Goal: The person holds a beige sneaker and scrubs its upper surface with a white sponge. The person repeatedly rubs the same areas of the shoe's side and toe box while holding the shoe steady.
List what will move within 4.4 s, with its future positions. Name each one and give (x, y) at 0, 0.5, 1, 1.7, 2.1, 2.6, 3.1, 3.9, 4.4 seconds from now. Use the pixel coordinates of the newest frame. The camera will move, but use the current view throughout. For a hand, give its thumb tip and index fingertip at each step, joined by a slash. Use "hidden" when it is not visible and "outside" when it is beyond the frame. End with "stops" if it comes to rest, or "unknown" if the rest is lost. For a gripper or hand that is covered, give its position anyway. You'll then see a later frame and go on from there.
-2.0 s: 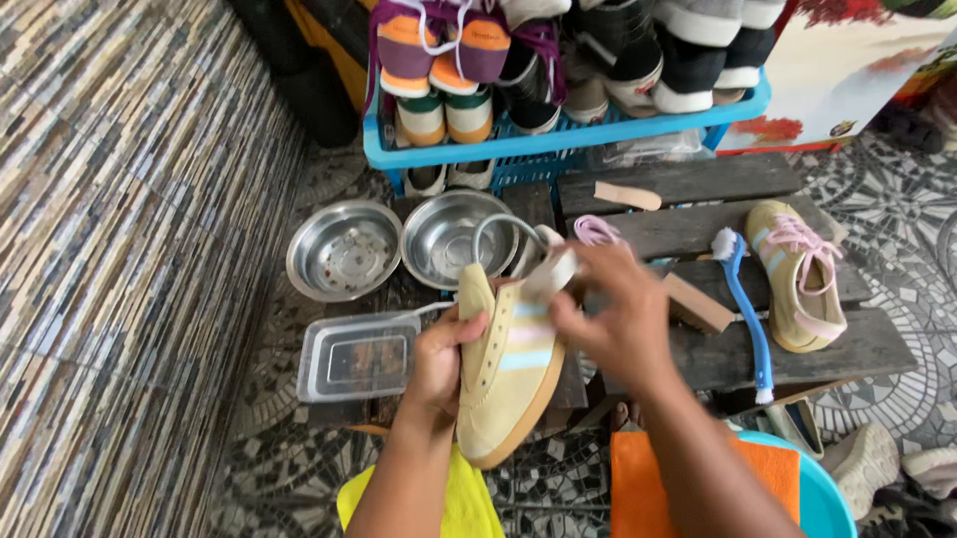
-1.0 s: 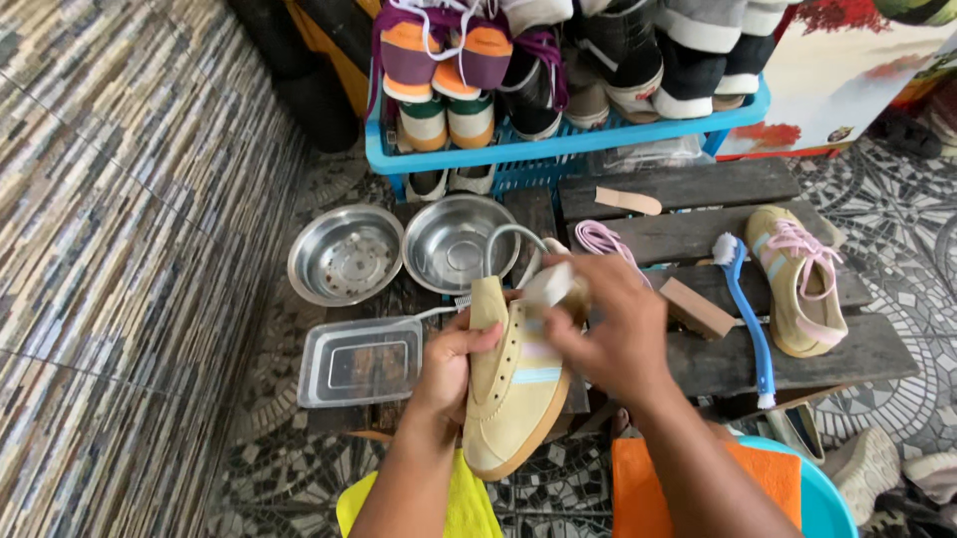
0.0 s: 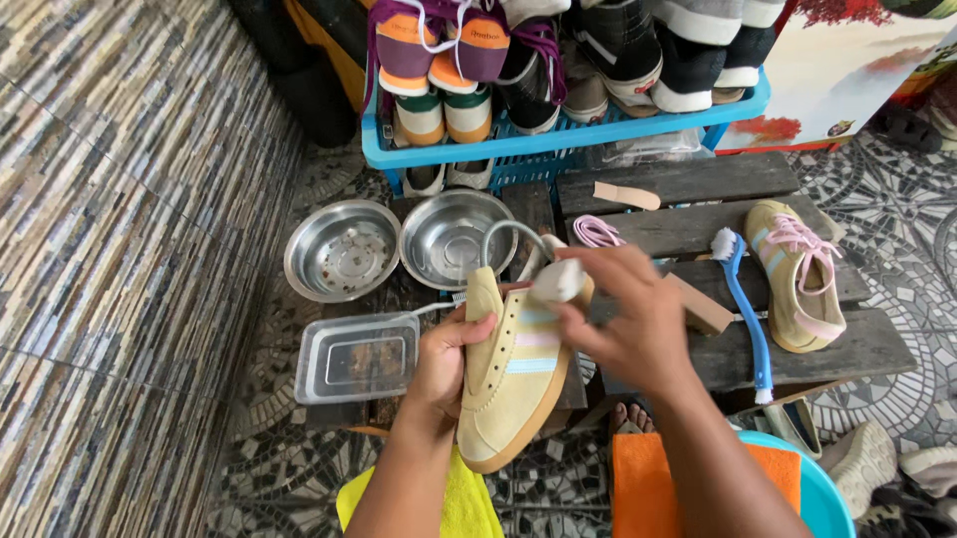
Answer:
white sponge: (556, 281) (555, 276) (582, 246) (573, 246) (562, 260) (567, 259) (569, 281) (603, 250) (597, 260)
left hand: (501, 319)/(528, 285) (498, 324)/(529, 280) (495, 326)/(526, 282) (493, 320)/(510, 299) (499, 325)/(527, 290) (494, 320)/(517, 296) (495, 340)/(529, 281) (475, 346)/(519, 288) (475, 340)/(517, 281)
right hand: (554, 304)/(562, 254) (551, 297)/(566, 248) (570, 265)/(586, 226) (571, 268)/(577, 223) (558, 279)/(559, 234) (561, 282)/(572, 237) (566, 301)/(575, 256) (597, 269)/(611, 227) (585, 281)/(602, 234)

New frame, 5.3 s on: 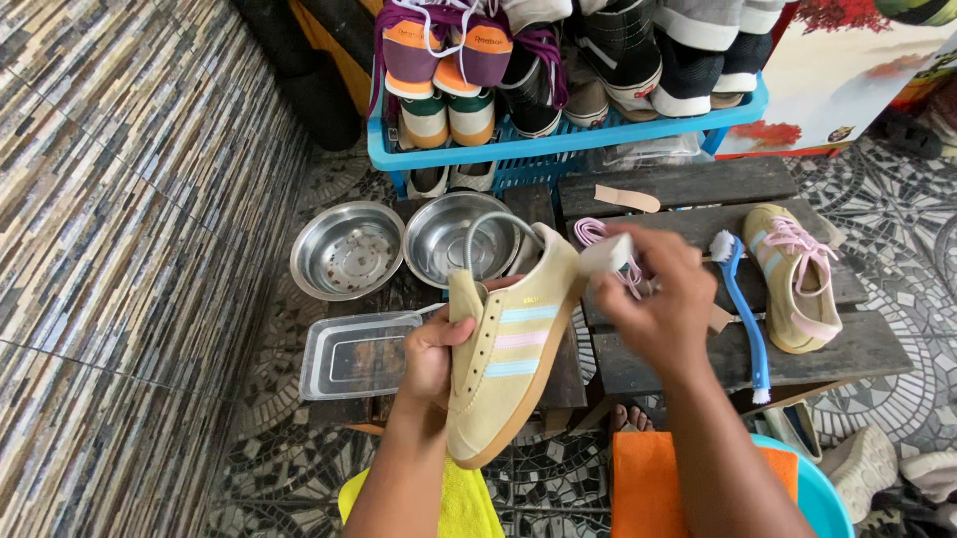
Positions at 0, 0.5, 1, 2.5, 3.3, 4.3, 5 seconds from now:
white sponge: (606, 256) (600, 250) (586, 266) (568, 266) (551, 280) (593, 247) (606, 252)
left hand: (475, 329)/(519, 282) (483, 339)/(517, 278) (498, 338)/(524, 275) (494, 333)/(524, 285) (497, 326)/(512, 287) (489, 332)/(526, 286) (481, 336)/(525, 294)
right hand: (603, 271)/(612, 230) (593, 271)/(611, 230) (578, 284)/(597, 248) (564, 289)/(574, 241) (555, 303)/(557, 258) (591, 264)/(600, 224) (597, 273)/(611, 225)

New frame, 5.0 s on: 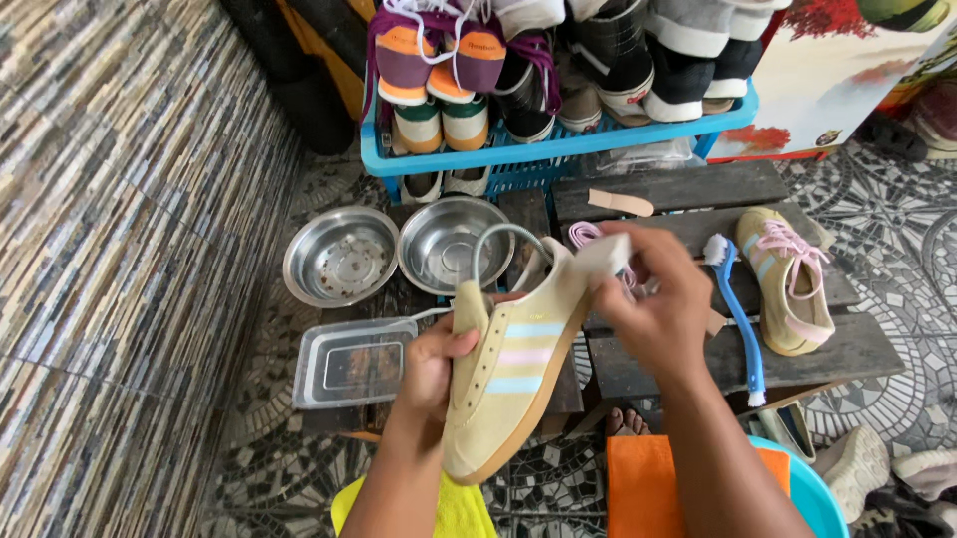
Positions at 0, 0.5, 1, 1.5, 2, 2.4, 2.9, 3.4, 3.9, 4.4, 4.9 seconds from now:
white sponge: (601, 257) (570, 277) (542, 305) (537, 301) (564, 284) (598, 257) (558, 280) (532, 325) (535, 313) (562, 279) (564, 283)
left hand: (478, 342)/(521, 300) (479, 341)/(516, 297) (489, 344)/(518, 296) (487, 331)/(515, 298) (490, 330)/(508, 304) (483, 335)/(505, 301) (496, 337)/(510, 302) (500, 333)/(510, 300) (511, 337)/(522, 300) (508, 335)/(516, 303) (501, 335)/(508, 301)
right hand: (593, 278)/(606, 230) (567, 299)/(571, 249) (531, 331)/(547, 281) (529, 326)/(545, 280) (563, 307)/(572, 259) (596, 274)/(606, 229) (555, 297)/(570, 256) (522, 355)/(530, 298) (527, 339)/(542, 286) (551, 300)/(568, 256) (562, 304)/(573, 260)

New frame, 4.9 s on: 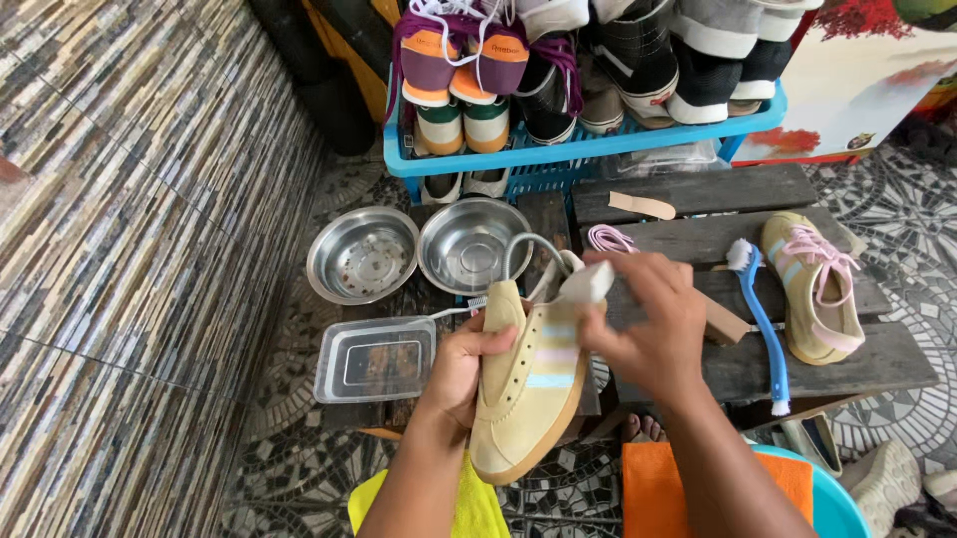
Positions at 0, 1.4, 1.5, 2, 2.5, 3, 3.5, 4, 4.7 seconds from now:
white sponge: (585, 285) (570, 289) (582, 285) (559, 313) (593, 273) (571, 302) (549, 328) (567, 289) (540, 343)
right hand: (583, 306)/(595, 263) (568, 309)/(575, 261) (581, 306)/(588, 260) (551, 336)/(560, 287) (583, 294)/(601, 248) (561, 327)/(572, 279) (543, 356)/(551, 303) (565, 307)/(573, 268) (531, 372)/(538, 321)

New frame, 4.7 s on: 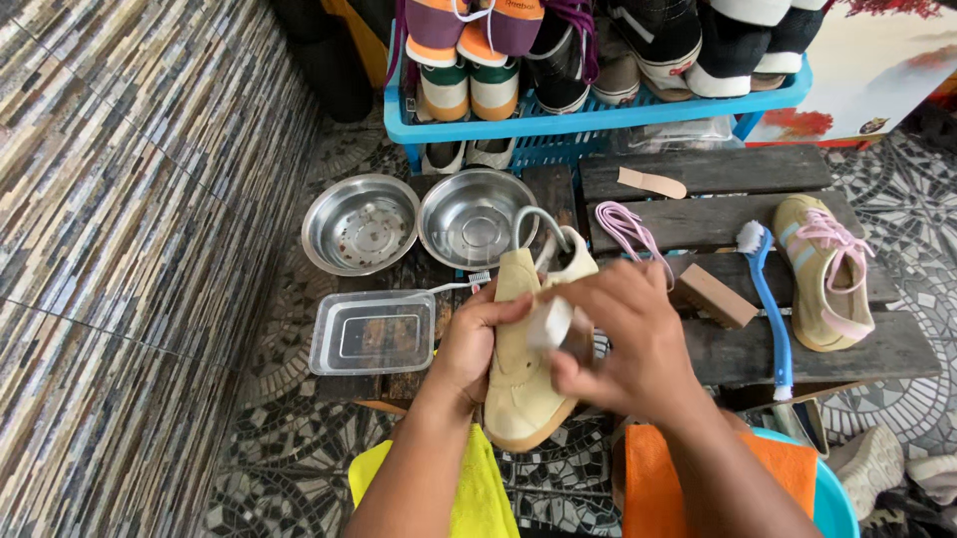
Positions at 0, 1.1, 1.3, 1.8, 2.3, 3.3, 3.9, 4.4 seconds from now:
white sponge: (549, 324) (585, 263) (551, 325) (553, 328) (598, 260) (573, 273) (567, 276) (566, 278)
right hand: (538, 353)/(547, 301) (576, 284)/(589, 242) (544, 354)/(550, 303) (542, 360)/(546, 305) (596, 276)/(606, 237) (571, 296)/(578, 248) (561, 300)/(568, 250) (556, 302)/(569, 254)

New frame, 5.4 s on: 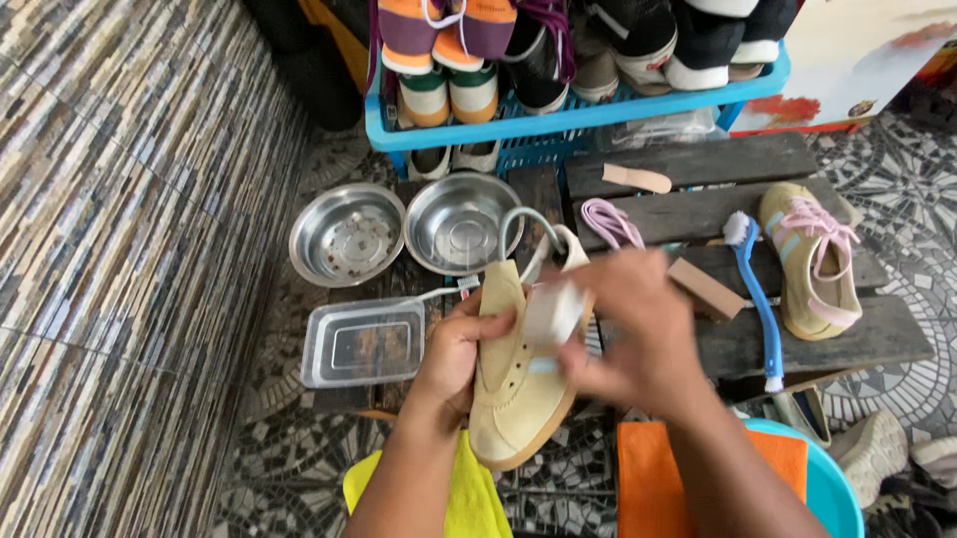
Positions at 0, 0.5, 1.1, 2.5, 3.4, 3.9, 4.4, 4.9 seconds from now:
white sponge: (553, 312) (540, 318) (585, 255) (608, 238) (607, 240) (611, 245) (558, 289) (556, 284)
left hand: (512, 320)/(523, 288) (512, 319)/(523, 291) (514, 321)/(526, 291) (504, 317)/(525, 285) (493, 310)/(523, 274) (492, 318)/(527, 270) (511, 325)/(531, 272) (504, 315)/(521, 281)
right hand: (543, 343)/(550, 285) (531, 348)/(545, 294) (577, 277)/(590, 235) (603, 260)/(619, 217) (599, 263)/(618, 218) (605, 267)/(622, 223) (553, 316)/(568, 267) (546, 307)/(561, 262)

